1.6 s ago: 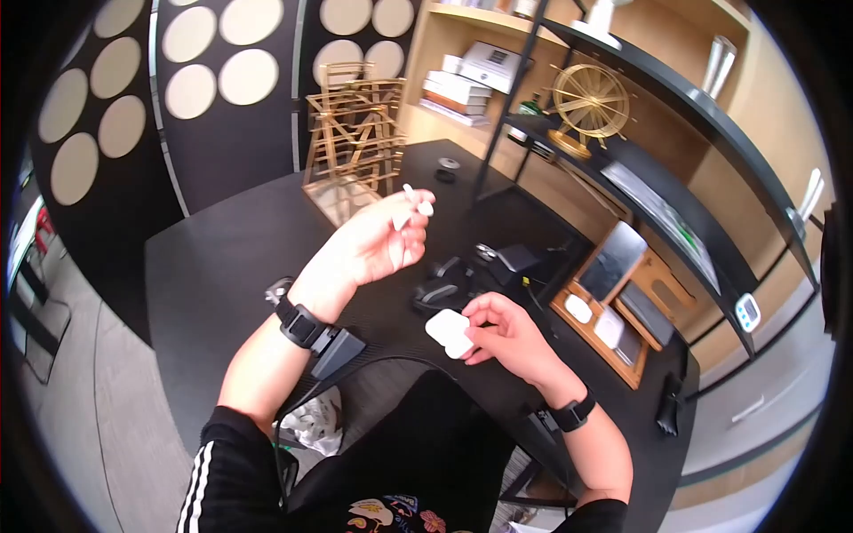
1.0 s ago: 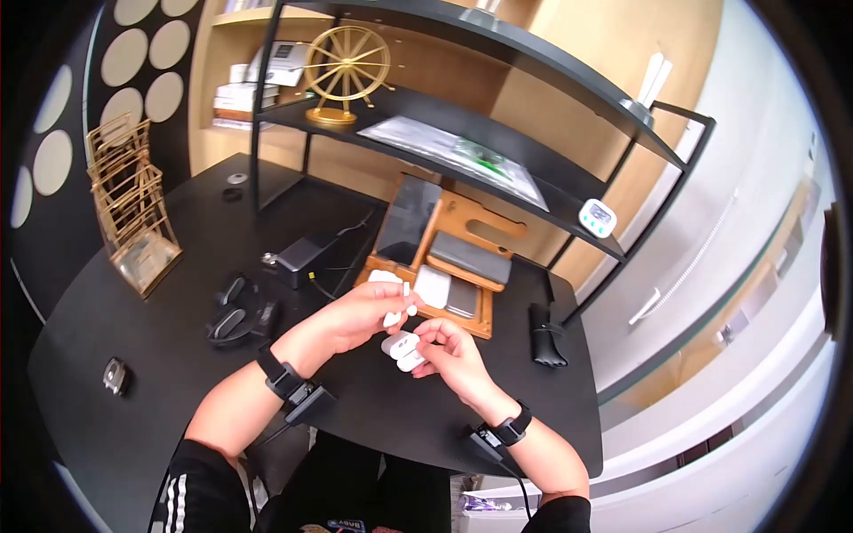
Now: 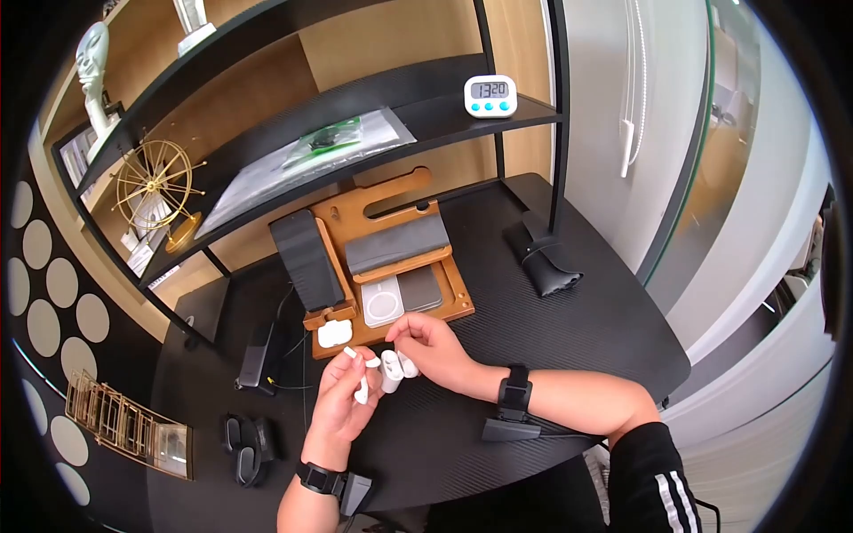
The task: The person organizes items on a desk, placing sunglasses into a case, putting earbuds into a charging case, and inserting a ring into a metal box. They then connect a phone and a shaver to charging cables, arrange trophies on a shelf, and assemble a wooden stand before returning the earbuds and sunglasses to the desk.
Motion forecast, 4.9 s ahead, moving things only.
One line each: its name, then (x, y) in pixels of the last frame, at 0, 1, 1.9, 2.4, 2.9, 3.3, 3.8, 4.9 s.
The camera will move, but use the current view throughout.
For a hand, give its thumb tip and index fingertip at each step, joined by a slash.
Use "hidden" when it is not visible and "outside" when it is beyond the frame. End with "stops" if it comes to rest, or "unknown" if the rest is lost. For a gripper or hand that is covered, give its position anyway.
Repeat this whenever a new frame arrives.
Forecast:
white earbud charging case: (396, 369) (402, 393) (386, 381) (386, 379) (377, 371) (385, 377) (393, 383) (393, 382)
white wireless earbud: (365, 360) (383, 365) (388, 355) (412, 356) (400, 344) (388, 358) (386, 366) (390, 369)
white wireless earbud: (361, 392) (381, 398) (363, 387) (355, 386) (340, 381) (348, 384) (361, 394) (359, 393)
left hand: (355, 354)/(369, 357) (389, 367)/(401, 360) (363, 360)/(373, 355) (360, 361)/(368, 353) (346, 358)/(352, 353) (356, 360)/(362, 353) (369, 361)/(378, 358) (368, 361)/(375, 357)
right hand: (395, 336)/(389, 339) (385, 374)/(374, 364) (390, 366)/(384, 360) (392, 363)/(398, 363) (393, 353)/(383, 334) (391, 353)/(386, 351) (386, 360)/(385, 361) (389, 358)/(382, 354)

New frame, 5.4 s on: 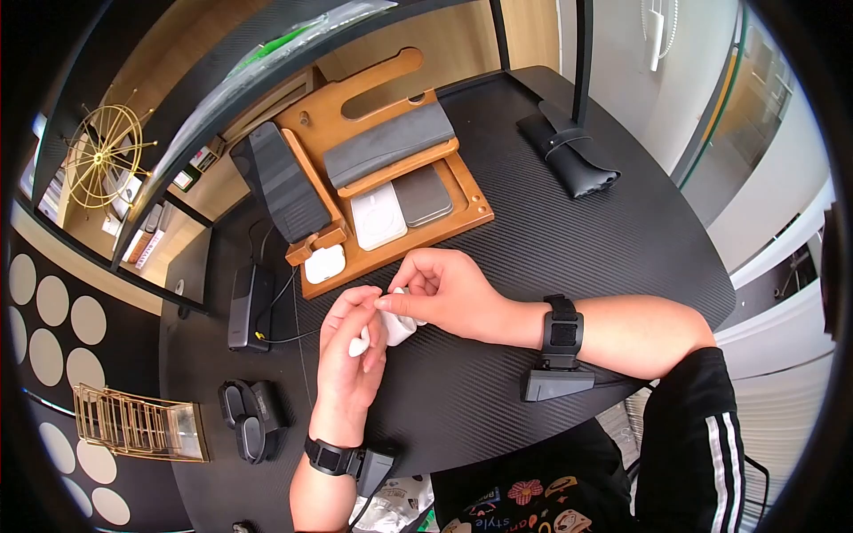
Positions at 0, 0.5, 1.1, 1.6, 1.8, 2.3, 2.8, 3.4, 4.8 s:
white earbud charging case: (400, 325) (397, 320) (394, 329) (387, 321) (389, 324) (390, 312) (391, 317) (383, 322) (380, 320)
white wireless earbud: (397, 293) (399, 314) hidden hidden hidden hidden hidden hidden hidden
white wireless earbud: (360, 344) (358, 340) (378, 333) (378, 315) (380, 309) (406, 278) (395, 295) (389, 307) (382, 303)
left hand: (367, 301)/(376, 292) (359, 295)/(370, 285) (362, 290)/(374, 283) (355, 293)/(361, 284) (352, 292)/(361, 286) (342, 295)/(353, 287) (339, 297)/(357, 290) (332, 294)/(353, 294) (315, 296)/(339, 304)
right hand: (385, 304)/(394, 295) (387, 297)/(392, 288) (388, 351)/(382, 327) (384, 328)/(379, 310) (389, 315)/(378, 303) (400, 288)/(395, 285) (399, 280)/(388, 283) (388, 302)/(389, 295) (391, 303)/(386, 294)

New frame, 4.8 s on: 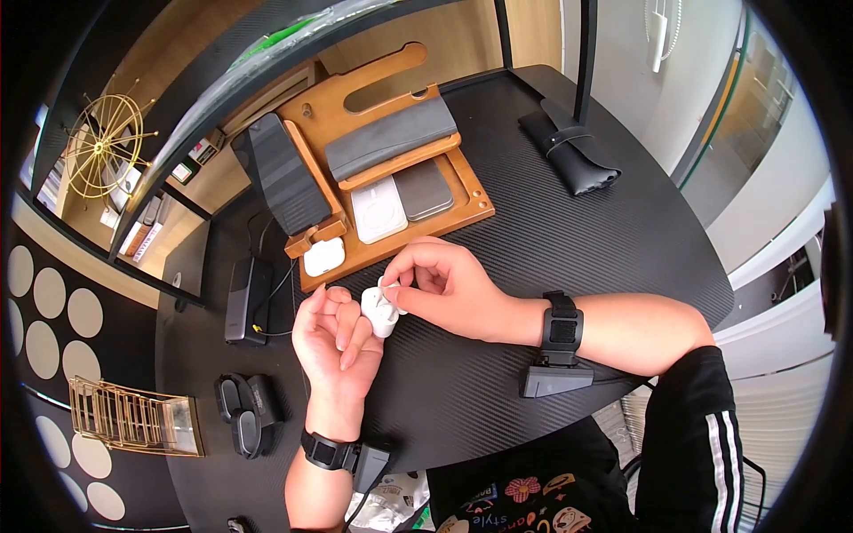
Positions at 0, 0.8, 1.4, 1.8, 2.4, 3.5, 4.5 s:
right hand: (392, 296)/(387, 287) (386, 307)/(383, 292) (389, 293)/(397, 285) (388, 300)/(403, 296) (390, 293)/(394, 283) (395, 274)/(385, 272) (384, 295)/(393, 293)

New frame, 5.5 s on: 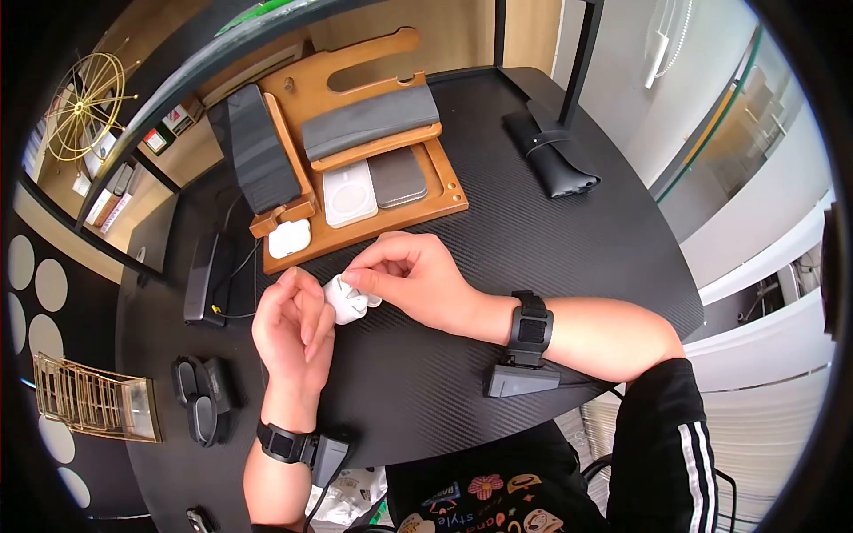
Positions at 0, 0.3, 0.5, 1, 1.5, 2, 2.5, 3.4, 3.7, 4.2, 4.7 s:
white earbud charging case: (346, 301) (344, 299) (334, 294) stops
left hand: (283, 273)/(311, 293) (278, 277)/(308, 297) (256, 282)/(295, 300) (264, 287)/(305, 313) (265, 290)/(307, 314) (263, 289)/(305, 313) (266, 284)/(306, 306) (257, 291)/(295, 314) (265, 286)/(303, 311) (270, 287)/(307, 311) unknown
right hand: (349, 281)/(350, 276) (351, 281)/(351, 275) (353, 287)/(347, 272) (352, 295)/(345, 275) (352, 297)/(348, 276) (352, 296)/(345, 275) (351, 293)/(342, 274) (355, 287)/(354, 273) (355, 295)/(349, 275) stops

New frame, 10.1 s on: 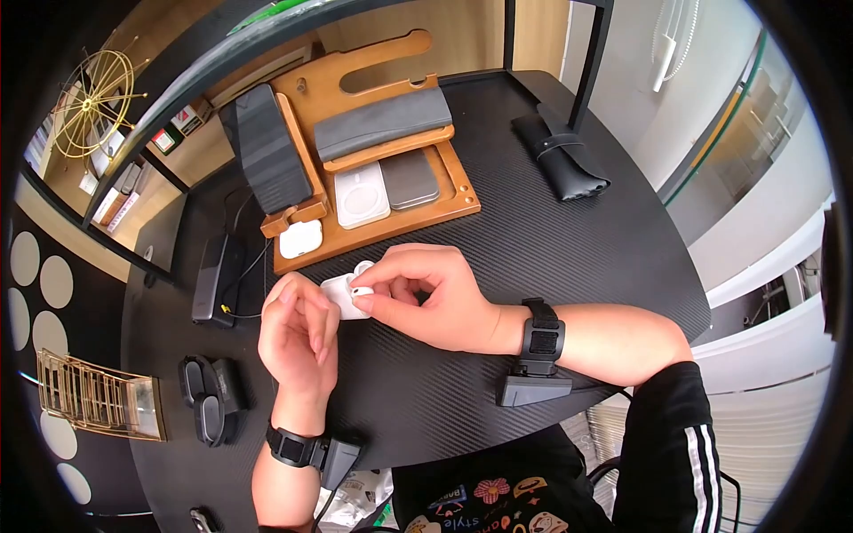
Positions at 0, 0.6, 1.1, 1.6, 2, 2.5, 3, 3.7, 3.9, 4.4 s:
white earbud charging case: (345, 296) (345, 295) (344, 294) (346, 296) (348, 298) (342, 288) (326, 278) (358, 264) (355, 267) (342, 269)
white wireless earbud: hidden hidden hidden hidden hidden (352, 295) (331, 284) (364, 276) (359, 279) (354, 269)
white wireless earbud: (360, 292) (358, 285) (355, 280) (354, 284) (355, 283) (372, 260) (376, 269) (404, 291) (406, 288) (408, 280)
right hand: (366, 306)/(358, 288) (365, 290)/(363, 274) (365, 290)/(355, 270) (366, 293)/(360, 277) (364, 293)/(362, 275) (367, 279)/(374, 261) (384, 253)/(376, 248) (371, 259)/(360, 256) (368, 265)/(356, 249) (365, 270)/(369, 261)

